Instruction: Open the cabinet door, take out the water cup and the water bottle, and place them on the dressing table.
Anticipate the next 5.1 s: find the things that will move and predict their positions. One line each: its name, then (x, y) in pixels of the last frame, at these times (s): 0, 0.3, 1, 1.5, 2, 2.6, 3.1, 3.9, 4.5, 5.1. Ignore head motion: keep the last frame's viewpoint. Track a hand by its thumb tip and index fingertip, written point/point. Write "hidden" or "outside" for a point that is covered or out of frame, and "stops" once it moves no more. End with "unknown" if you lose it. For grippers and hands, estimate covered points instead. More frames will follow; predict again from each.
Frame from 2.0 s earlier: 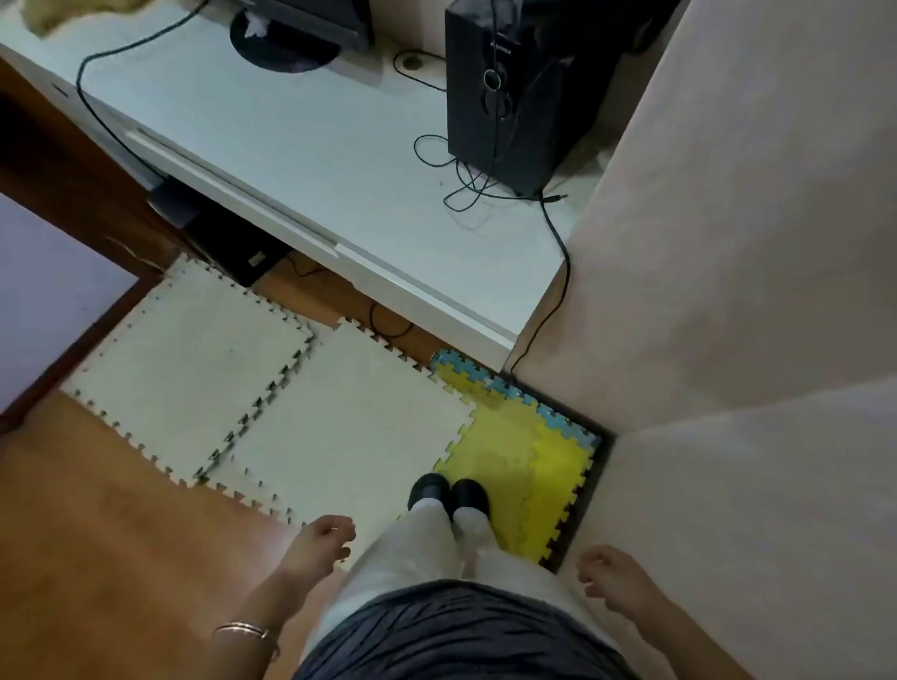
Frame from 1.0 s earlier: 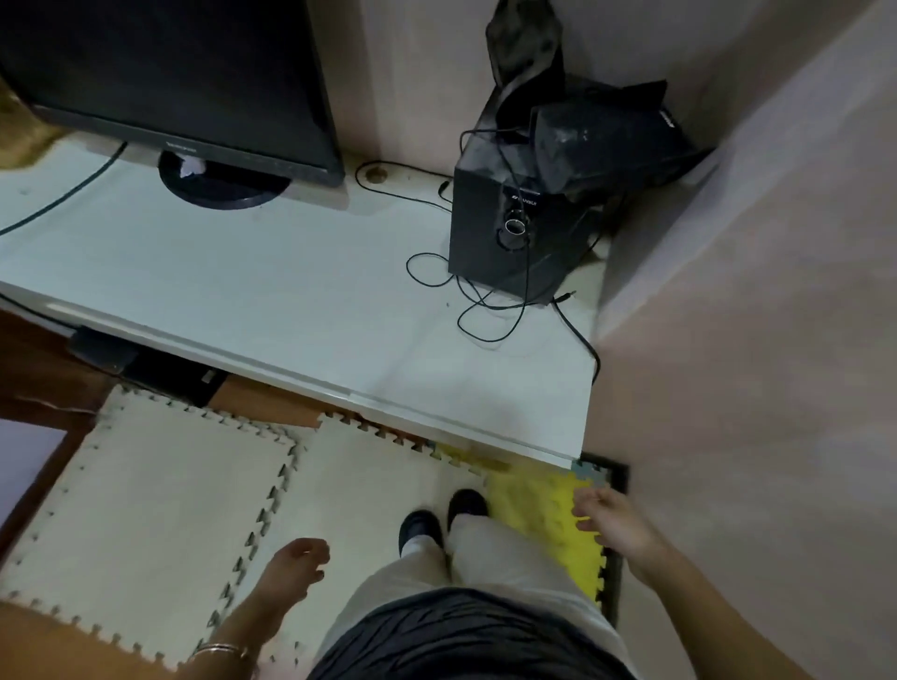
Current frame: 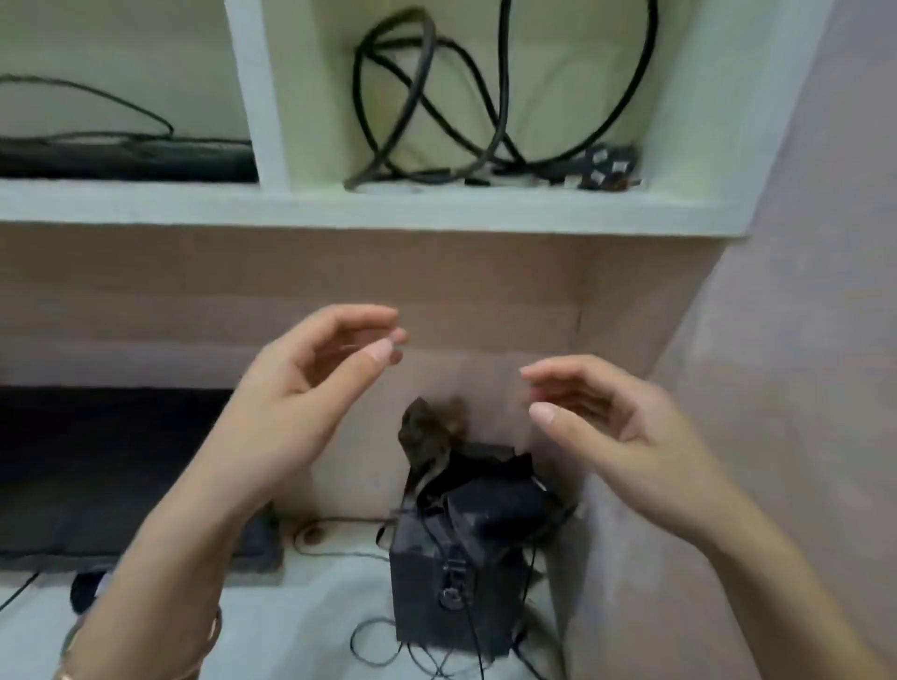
left hand: (409, 349)/(411, 319) outside unknown
right hand: (521, 409)/(517, 383) outside unknown

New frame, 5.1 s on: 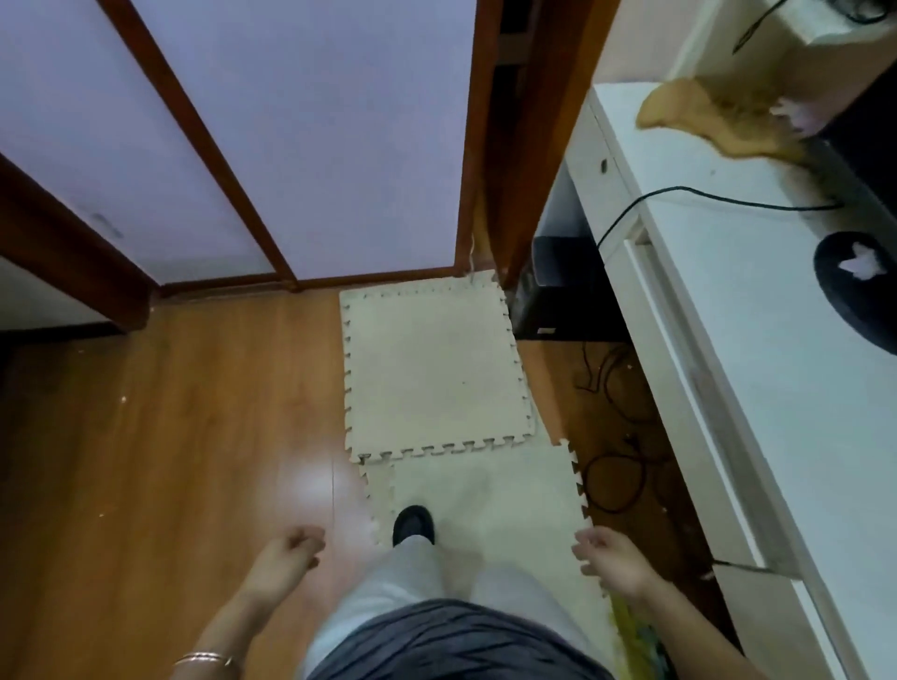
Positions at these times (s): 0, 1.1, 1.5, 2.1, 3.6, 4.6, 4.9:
left hand: (319, 540)/(325, 537) (357, 203)/(362, 214) unknown
right hand: (576, 551)/(575, 546) (551, 199)/(548, 199) (509, 245)/(510, 247) (615, 203)/(608, 211) unknown

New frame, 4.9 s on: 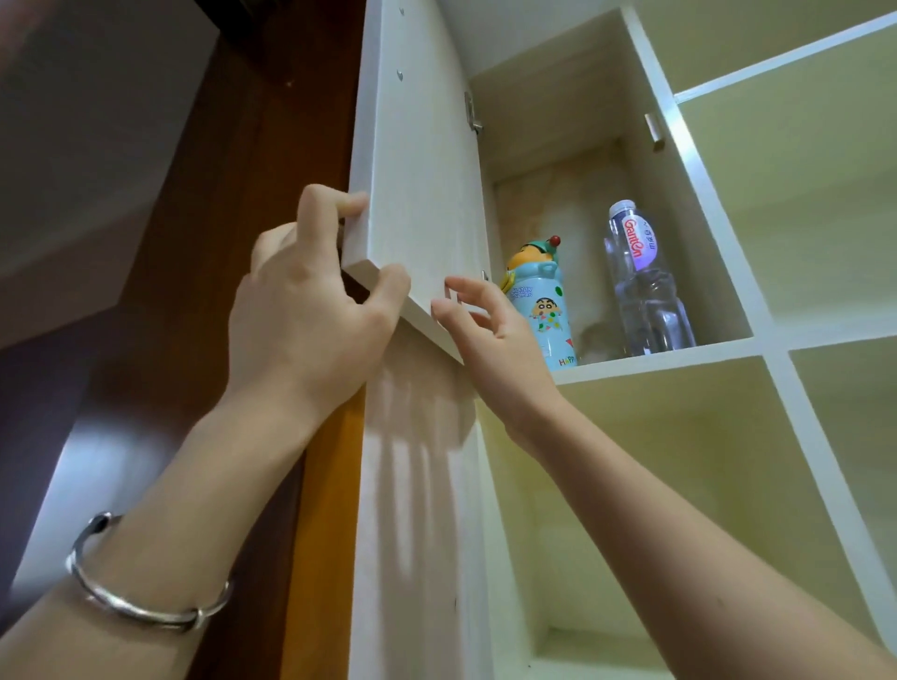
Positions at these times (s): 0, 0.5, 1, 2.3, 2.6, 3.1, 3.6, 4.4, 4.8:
white cabinet door with metal handle: (418, 161) (439, 177) (450, 211) (450, 211) (450, 211) (450, 211) hidden hidden hidden
blue cartoon water cup: (540, 306) (540, 306) (540, 306) (538, 304) (537, 306) (578, 239) outside hidden hidden
clear plastic water bottle: (646, 283) (646, 283) (646, 283) (634, 213) (657, 232) (742, 199) hidden hidden hidden
left hand: (404, 260)/(362, 195) (421, 258)/(404, 221) (598, 300)/(590, 318) (574, 331)/(510, 285) (577, 339)/(499, 289) (647, 266)/(549, 207) unknown
right hand: (429, 296)/(433, 274) (450, 342)/(439, 314) (658, 290)/(646, 279) (597, 212)/(634, 168) (619, 238)/(655, 188) (702, 214)/(740, 150) unknown

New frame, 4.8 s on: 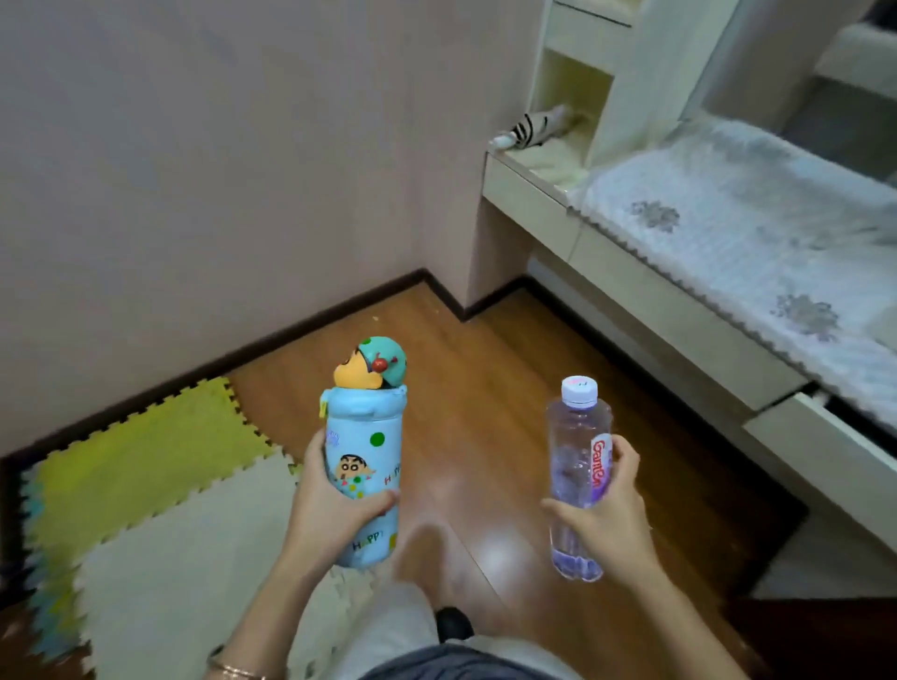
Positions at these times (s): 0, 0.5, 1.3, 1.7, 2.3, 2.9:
blue cartoon water cup: (364, 451) (405, 312) (510, 176) (594, 113) (676, 134) (656, 154)
clear plastic water bottle: (579, 477) (584, 379) (611, 238) (669, 151) (702, 140) (696, 154)
left hand: (397, 501)/(350, 433) (421, 344)/(399, 298) (513, 203)/(509, 167) (592, 141)/(589, 100) (663, 157)/(662, 131) (639, 172)/(651, 156)
right hand: (540, 502)/(595, 431) (550, 386)/(607, 354) (583, 241)/(630, 233) (638, 158)/(691, 148) (671, 150)/(725, 136) (661, 171)/(689, 153)

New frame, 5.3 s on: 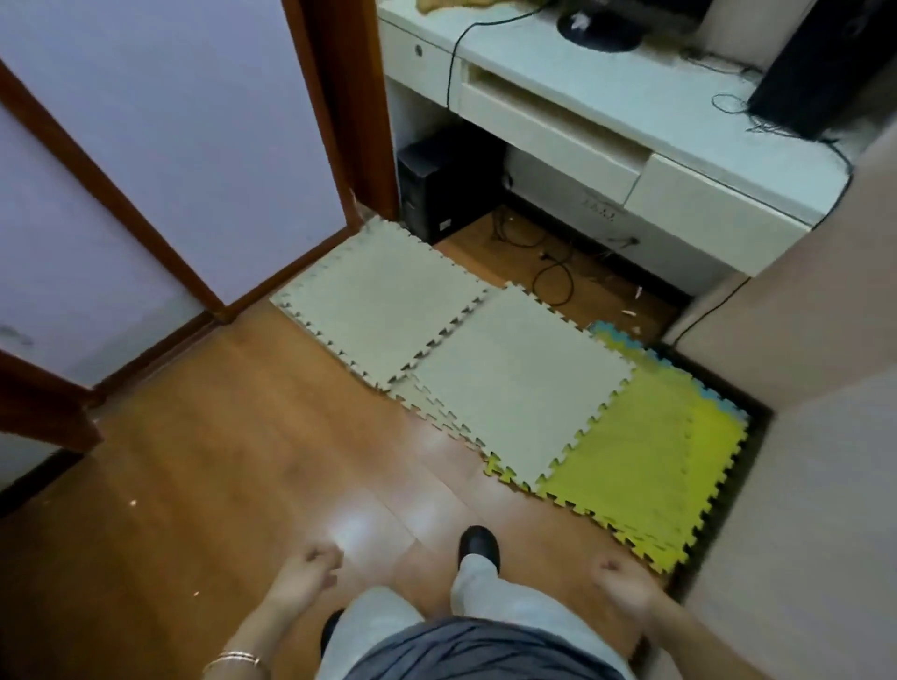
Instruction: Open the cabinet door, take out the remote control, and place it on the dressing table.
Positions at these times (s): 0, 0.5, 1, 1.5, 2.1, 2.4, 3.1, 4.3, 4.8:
left hand: (340, 551)/(345, 558) (423, 416)/(423, 421) (450, 250)/(451, 255) (487, 227)/(484, 236) (592, 161)/(590, 168) (680, 49)/(684, 51) outside unknown
right hand: (600, 549)/(599, 550) (624, 504)/(625, 508) (610, 317)/(609, 329) (630, 302)/(627, 311) (742, 247)/(735, 266) (817, 104)/(819, 99) outside unknown

